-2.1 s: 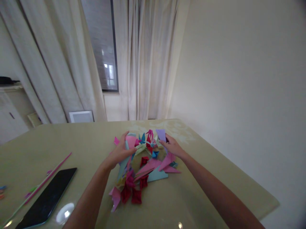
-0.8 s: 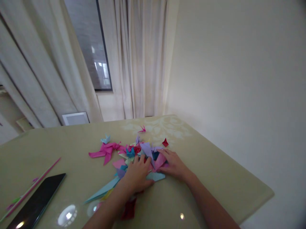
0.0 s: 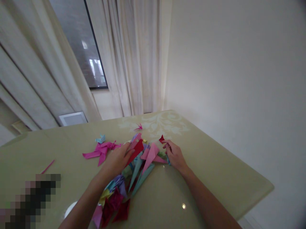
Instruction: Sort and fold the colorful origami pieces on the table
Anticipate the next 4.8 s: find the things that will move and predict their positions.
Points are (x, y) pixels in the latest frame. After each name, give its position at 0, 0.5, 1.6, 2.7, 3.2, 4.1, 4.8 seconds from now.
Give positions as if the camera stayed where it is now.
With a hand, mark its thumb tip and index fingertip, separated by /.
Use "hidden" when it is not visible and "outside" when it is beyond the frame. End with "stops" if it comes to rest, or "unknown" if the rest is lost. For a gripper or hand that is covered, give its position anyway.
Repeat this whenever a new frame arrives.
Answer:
pile of colorful origami pieces: (129, 167) (127, 168) (127, 168) (127, 158) (131, 157) (124, 156) (131, 148)
light blue paper airplane: (145, 176) (145, 176) (145, 176) (145, 176) (145, 176) (145, 176) (166, 170)
red paper airplane: (136, 151) (131, 164) (131, 164) hidden hidden (85, 224) (114, 196)
light green paper airplane: hidden hidden (108, 164) (108, 164) (102, 177) (91, 203) (111, 192)
left hand: (133, 150)/(131, 153) (119, 144)/(116, 147) (111, 146)/(109, 150) (157, 202)/(153, 172) (118, 142)/(112, 134) (139, 215)/(137, 170) (118, 175)/(117, 160)
right hand: (166, 144)/(161, 143) (162, 147)/(162, 142) (161, 147)/(162, 141) (121, 158)/(122, 143) (146, 181)/(147, 156) (125, 142)/(123, 132) (160, 148)/(162, 140)

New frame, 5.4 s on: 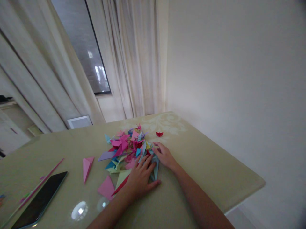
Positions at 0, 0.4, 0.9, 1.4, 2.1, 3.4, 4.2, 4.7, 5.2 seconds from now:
pile of colorful origami pieces: (128, 149) (122, 140) (117, 140) stops
light blue paper airplane: (156, 167) (150, 161) (148, 162) (153, 144) (152, 142) (149, 143) stops
light blue paper airplane: hidden hidden hidden hidden hidden (116, 164) (111, 157) (108, 161) (109, 158)
pink paper airplane: hidden (127, 177) (127, 177) (128, 176) (129, 168) (125, 157) (128, 158) (124, 160) (130, 154)
red paper airplane: (121, 186) (106, 188) stops
light green paper airplane: (122, 177) (111, 195) stops
left hand: (159, 183)/(157, 164) (130, 169)/(130, 157) (127, 158)/(129, 155) (127, 178)/(129, 172) (127, 166)/(129, 167) (128, 143)/(126, 140) (130, 145)/(128, 146) (131, 145)/(129, 146) (132, 147)/(127, 148)
right hand: (153, 148)/(152, 143) (155, 155)/(152, 148) (153, 161)/(154, 160) (154, 145)/(157, 146) (154, 144)/(157, 144) (151, 146)/(153, 146) stops

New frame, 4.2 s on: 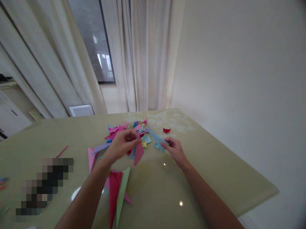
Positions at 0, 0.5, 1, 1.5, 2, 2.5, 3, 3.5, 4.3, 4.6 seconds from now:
light blue paper airplane: (158, 140) (158, 140) (158, 140) (159, 139) (155, 142) (153, 147) (157, 148) (165, 139) (159, 141) (157, 140)
light blue paper airplane: (132, 153) (129, 158) (133, 156) (137, 153) (152, 154) (151, 150) (158, 153) (166, 144) (160, 157) (162, 156)
pink paper airplane: (139, 153) (134, 154) (141, 149) (142, 138) (149, 141) (148, 134) (148, 134) (150, 143) (160, 146) (160, 148)
left hand: (142, 139)/(139, 140) (142, 140)/(139, 140) (144, 142)/(138, 142) (142, 138)/(136, 139) (143, 136)/(140, 136) (143, 134)/(140, 134) (145, 134)/(145, 131) (144, 146)/(149, 144) (157, 147)/(156, 143) (157, 144)/(155, 144)
right hand: (160, 143)/(161, 143) (160, 143)/(161, 143) (160, 143)/(161, 143) (161, 142)/(162, 141) (159, 145)/(158, 144) (158, 148)/(156, 149) (157, 146)/(157, 144) (166, 138)/(166, 140) (158, 145)/(158, 145) (161, 142)/(158, 146)

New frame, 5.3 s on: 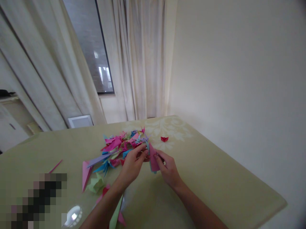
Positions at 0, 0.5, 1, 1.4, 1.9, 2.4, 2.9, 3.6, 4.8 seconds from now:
light blue paper airplane: (149, 153) (149, 170) (158, 164) (156, 169) (153, 174) (150, 181) hidden hidden hidden
pink paper airplane: (153, 159) (152, 168) (157, 158) (157, 158) (160, 162) (158, 166) (153, 168) (153, 162) (153, 165)
red paper airplane: (105, 191) (105, 191) (105, 191) (107, 208) (149, 169) (146, 172) (145, 179) (146, 176) (144, 173)
light green paper airplane: (116, 213) (116, 213) (116, 213) (115, 207) (146, 168) hidden hidden hidden hidden
left hand: (150, 151)/(151, 150) (145, 156)/(150, 150) (143, 153)/(143, 151) (102, 228)/(102, 226) (132, 175)/(136, 173) (132, 176)/(136, 175) (137, 179)/(135, 174) (141, 184)/(139, 174) (140, 179)/(136, 175)
right hand: (154, 155)/(149, 151) (151, 160)/(149, 163) (154, 156)/(153, 157) (154, 155)/(152, 156) (151, 164)/(149, 163) (147, 171)/(145, 175) (147, 174)/(147, 173) (149, 164)/(149, 160) (151, 168)/(144, 161)

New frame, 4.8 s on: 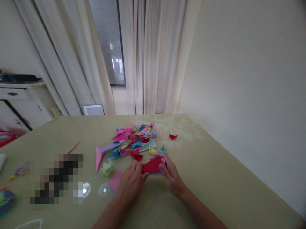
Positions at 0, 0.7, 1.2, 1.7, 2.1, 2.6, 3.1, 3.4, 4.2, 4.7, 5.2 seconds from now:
red paper airplane: (153, 167) (156, 173) (158, 170) (160, 164) (164, 161) (169, 158) (168, 159) (169, 159) (172, 157) (162, 164) (137, 214)
light green paper airplane: hidden (121, 191) (121, 191) (121, 191) (121, 191) hidden hidden hidden (125, 187) (141, 183) (152, 189)
left hand: (147, 171)/(144, 167) (150, 180)/(151, 172) (149, 177)/(151, 172) (155, 181)/(158, 179) (152, 172)/(154, 176) (147, 167)/(147, 163) (148, 168)/(147, 165) (147, 167)/(147, 163) (126, 187)/(130, 173) (147, 170)/(144, 170) (154, 179)/(155, 179)
right hand: (160, 163)/(154, 156) (161, 162)/(158, 164) (157, 168)/(155, 159) (152, 174)/(155, 167) (157, 163)/(160, 159) (163, 161)/(165, 154) (160, 160)/(159, 154) (161, 160)/(161, 156) (162, 157)/(162, 153) (149, 171)/(152, 171) (147, 198)/(148, 194)

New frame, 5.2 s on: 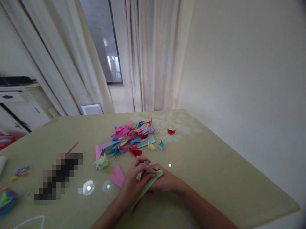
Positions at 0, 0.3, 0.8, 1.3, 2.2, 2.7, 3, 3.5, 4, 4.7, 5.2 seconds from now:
red paper airplane: (136, 205) (142, 167) (153, 157) (164, 144) (165, 144) hidden hidden hidden hidden hidden hidden
light green paper airplane: (151, 181) (150, 171) (161, 159) (166, 150) (170, 152) (167, 151) (162, 157) (165, 163) (171, 163) hidden hidden
pink paper airplane: (118, 176) (118, 176) (118, 176) (125, 187) (151, 154) (152, 155) (153, 155) (156, 159) (164, 160) (183, 145) (177, 144)
light blue paper airplane: (148, 141) (148, 141) (148, 141) (148, 141) (148, 141) (148, 141) (148, 141) (148, 141) (148, 141) (147, 139) (155, 125)
left hand: (153, 172)/(154, 173) (149, 169)/(146, 155) (151, 168)/(156, 176) (124, 190)/(128, 186) (143, 161)/(139, 161) (143, 162)/(143, 163) (147, 165)/(148, 156) (148, 174)/(148, 169) unknown
right hand: (146, 190)/(147, 187) (144, 192)/(141, 182) (150, 164)/(150, 168) (160, 147)/(161, 151) (157, 152)/(158, 155) (155, 155)/(155, 157) (150, 162)/(149, 162) (147, 168)/(147, 167) (152, 163)/(154, 164) (170, 141)/(169, 145) (167, 141)/(166, 140)

